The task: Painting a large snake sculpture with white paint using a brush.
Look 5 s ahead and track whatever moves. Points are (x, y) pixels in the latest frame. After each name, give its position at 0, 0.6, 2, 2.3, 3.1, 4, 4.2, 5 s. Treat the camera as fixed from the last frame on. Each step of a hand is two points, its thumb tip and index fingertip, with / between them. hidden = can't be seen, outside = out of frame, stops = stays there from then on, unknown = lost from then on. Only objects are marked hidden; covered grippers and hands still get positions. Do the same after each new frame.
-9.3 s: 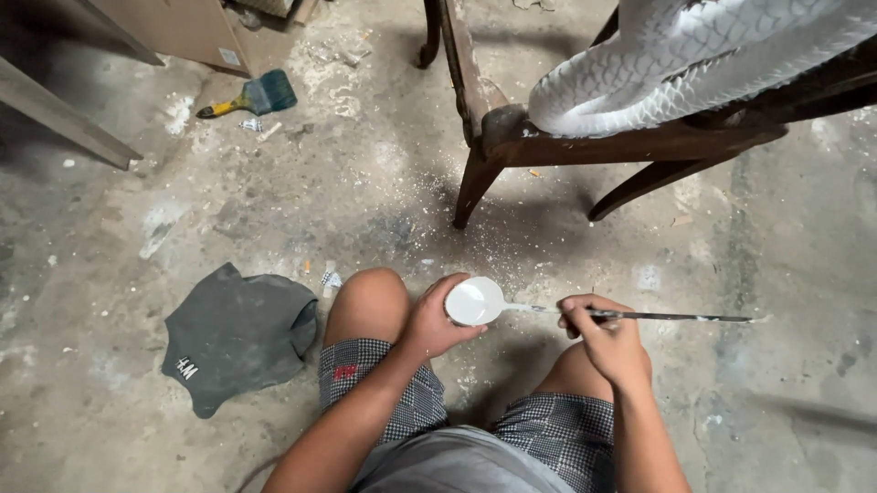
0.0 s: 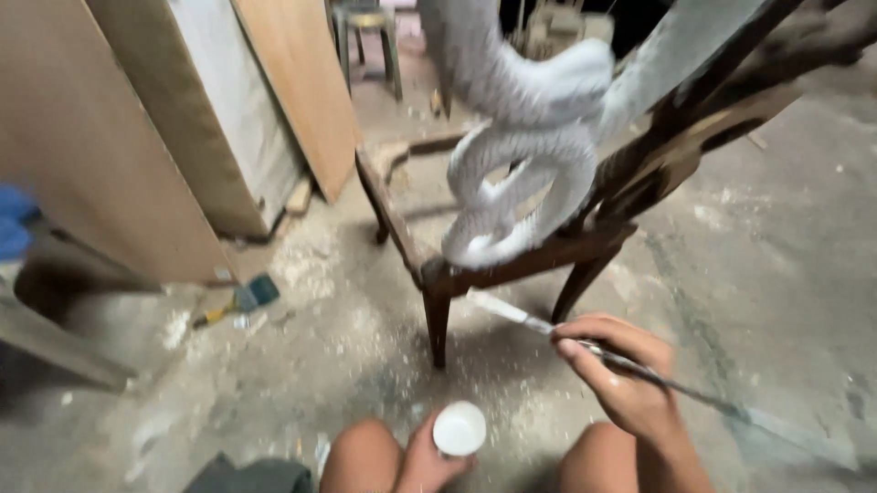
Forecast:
long thin paintbrush: (644, 374) (507, 391) hidden hidden outside (700, 215) (682, 197) outside
cup of white paint: (459, 429) (463, 434) hidden (475, 419) outside outside outside outside
right hand: (561, 343)/(557, 338) (475, 405)/(478, 408) unknown

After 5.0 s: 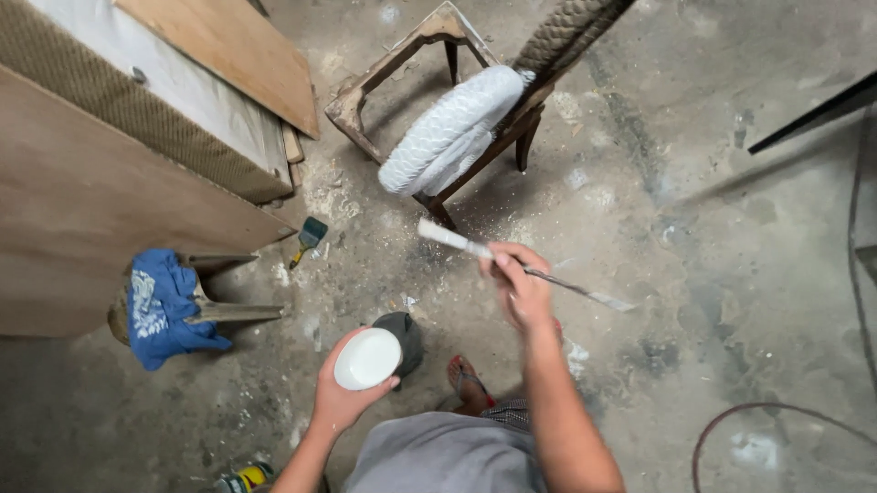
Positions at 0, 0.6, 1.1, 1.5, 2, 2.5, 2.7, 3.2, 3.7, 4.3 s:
long thin paintbrush: (526, 268) (458, 338) (582, 293) (529, 218) (497, 240) (500, 253) (490, 260) (479, 264) (499, 268) (496, 252)
cup of white paint: (367, 359) (418, 324) (409, 306) (388, 300) (389, 332) (383, 346) (384, 341) (380, 325) (363, 304) (373, 302)
left hand: (395, 378)/(366, 330) (434, 352)/(406, 293) (430, 341)/(396, 281) (427, 324)/(378, 278) (434, 350)/(374, 312) (418, 358)/(368, 323) (419, 358)/(368, 321) (419, 349)/(365, 307) (394, 335)/(354, 284) (402, 331)/(362, 279)
right hand: (494, 257)/(487, 250) (421, 334)/(420, 335) (513, 293)/(507, 294) (504, 205)/(496, 197) (478, 226)/(469, 214) (482, 235)/(477, 218) (468, 240)/(457, 229) (465, 253)/(462, 230) (476, 240)/(465, 224) (490, 235)/(477, 220)

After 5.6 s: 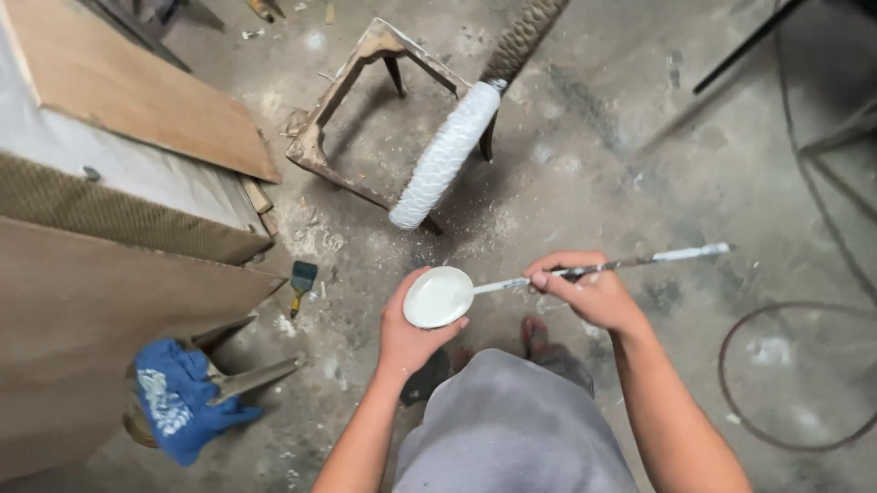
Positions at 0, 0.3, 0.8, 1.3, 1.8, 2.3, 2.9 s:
long thin paintbrush: (592, 268) (572, 209) (515, 155) (487, 162) (503, 143) (484, 158) (491, 151)
cup of white paint: (438, 297) (419, 292) (457, 302) (476, 299) (480, 298) (485, 299) (495, 286)
left hand: (465, 323)/(427, 269) (458, 316)/(411, 272) (490, 309)/(440, 285) (511, 301)/(458, 284) (516, 300)/(463, 284) (521, 301)/(467, 284) (531, 291)/(477, 272)
right hand: (530, 276)/(523, 272) (526, 213)/(522, 211) (478, 159)/(469, 164) (462, 170)/(455, 175) (471, 154)/(473, 166) (468, 161)/(465, 160) (462, 158)/(456, 162)

